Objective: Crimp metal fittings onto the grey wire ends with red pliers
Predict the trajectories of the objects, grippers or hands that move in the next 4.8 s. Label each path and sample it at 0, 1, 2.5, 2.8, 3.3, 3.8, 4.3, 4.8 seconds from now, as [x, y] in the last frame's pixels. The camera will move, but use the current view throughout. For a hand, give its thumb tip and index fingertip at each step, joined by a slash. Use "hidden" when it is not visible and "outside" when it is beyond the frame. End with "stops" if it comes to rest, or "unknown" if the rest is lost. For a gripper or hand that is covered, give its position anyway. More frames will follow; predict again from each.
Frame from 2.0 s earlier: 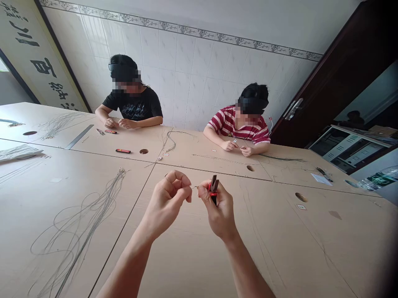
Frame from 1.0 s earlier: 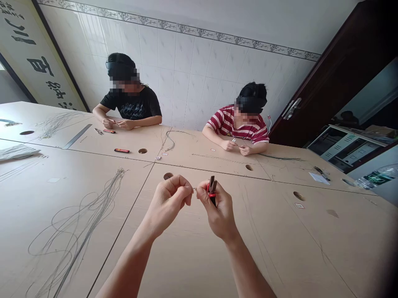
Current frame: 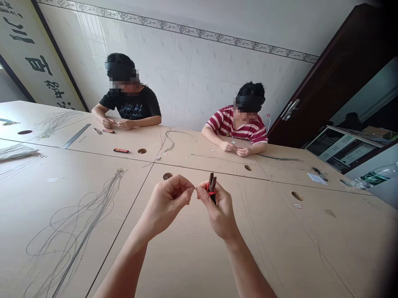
red-handled pliers: [212, 188] [205, 195] [207, 194] [207, 194] [209, 194] [212, 190] [215, 193] [213, 204]
grey wire with metal fitting: [195, 188] [188, 185] [192, 186] [192, 186] [194, 187] [199, 183] [200, 184] [194, 197]
left hand: [189, 191]/[189, 199] [186, 188]/[183, 195] [190, 188]/[187, 197] [189, 189]/[185, 199] [191, 189]/[190, 195] [194, 190]/[194, 200] [175, 173]/[172, 187] [178, 169]/[170, 184]
right hand: [199, 187]/[200, 198] [211, 196]/[209, 202] [215, 195]/[210, 200] [216, 196]/[211, 201] [217, 195]/[212, 201] [218, 193]/[213, 197] [222, 196]/[216, 199] [227, 204]/[218, 209]

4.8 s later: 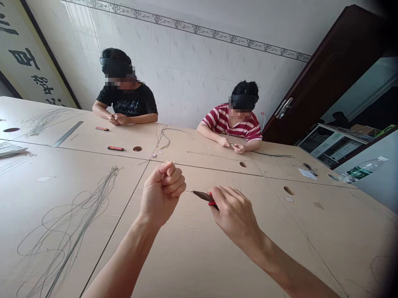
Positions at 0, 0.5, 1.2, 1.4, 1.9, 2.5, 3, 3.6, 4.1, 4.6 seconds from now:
red-handled pliers: [207, 199] [207, 205] [208, 209] [209, 204] [212, 203] [208, 195] [207, 194] [207, 195] [207, 197] [204, 197]
grey wire with metal fitting: [188, 192] [187, 200] [188, 204] [189, 197] [195, 199] [193, 192] [192, 191] [192, 192] [191, 195] [188, 196]
left hand: [173, 165]/[164, 179] [178, 170]/[166, 183] [180, 173]/[167, 185] [172, 166]/[168, 179] [189, 198]/[184, 212] [183, 191]/[176, 202] [182, 189]/[177, 199] [183, 190]/[177, 200] [181, 192]/[175, 202] [186, 197]/[181, 198]
right hand: [221, 199]/[212, 204] [225, 205]/[216, 212] [225, 209]/[218, 216] [226, 205]/[219, 212] [229, 202]/[223, 209] [223, 192]/[217, 199] [222, 192]/[216, 197] [221, 193]/[215, 198] [220, 195]/[215, 201] [216, 195]/[212, 200]

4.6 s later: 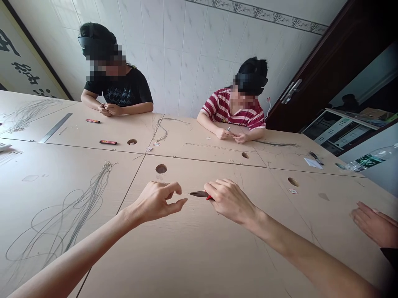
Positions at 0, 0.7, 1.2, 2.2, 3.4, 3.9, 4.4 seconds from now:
red-handled pliers: [203, 195] [216, 195] [201, 200] [206, 195] hidden hidden hidden
grey wire with metal fitting: [185, 195] [184, 196] [187, 204] [188, 197] hidden hidden [276, 287]
left hand: [182, 197]/[177, 197] [179, 198]/[179, 203] [183, 205]/[181, 213] [189, 198]/[181, 204] outside outside [236, 278]/[236, 285]
right hand: [216, 193]/[211, 198] [205, 197]/[209, 202] [188, 204]/[194, 210] [190, 195]/[191, 201] unknown

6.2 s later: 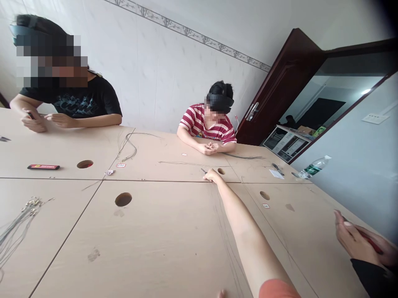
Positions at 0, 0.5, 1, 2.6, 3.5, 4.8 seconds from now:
red-handled pliers: [205, 172] [205, 172] [208, 165] hidden [100, 146] [159, 52]
grey wire with metal fitting: hidden hidden hidden hidden [53, 200] [72, 159]

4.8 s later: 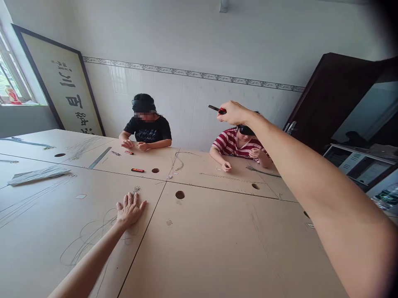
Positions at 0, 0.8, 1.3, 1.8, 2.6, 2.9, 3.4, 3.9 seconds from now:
red-handled pliers: [218, 110] [227, 160] [225, 188] [241, 197] [234, 199] [235, 201] [234, 204] [234, 198]
grey wire with metal fitting: [174, 159] [218, 203] [221, 201] [222, 202] [221, 206] [221, 205] [221, 207] [225, 210]
left hand: [144, 201]/[136, 194] [185, 180]/[186, 175] [225, 200]/[220, 206] [220, 201]/[216, 210] [219, 205]/[217, 213] [219, 204]/[216, 213] [218, 206]/[216, 216] [222, 207]/[221, 218]
right hand: [220, 120]/[219, 120] [226, 172]/[230, 173] [223, 197]/[228, 199] [229, 199]/[226, 201] [223, 202]/[224, 211] [224, 203]/[226, 211] [224, 205]/[225, 212] [224, 202]/[227, 212]

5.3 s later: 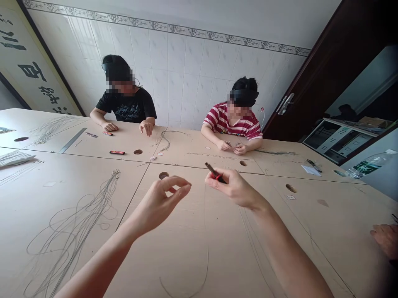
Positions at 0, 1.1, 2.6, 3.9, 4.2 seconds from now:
red-handled pliers: [216, 174] [200, 184] [208, 193] [202, 194] [202, 193]
grey wire with metal fitting: [207, 244] [203, 244] [198, 243] [196, 249] [197, 250]
left hand: [190, 194]/[192, 199] [188, 191]/[187, 200] [182, 192]/[182, 198] [179, 199]/[188, 201] [180, 200]/[188, 200]
right hand: [209, 177]/[213, 182] [189, 192]/[194, 199] [194, 193]/[198, 200] [189, 197]/[197, 207] [190, 196]/[197, 206]

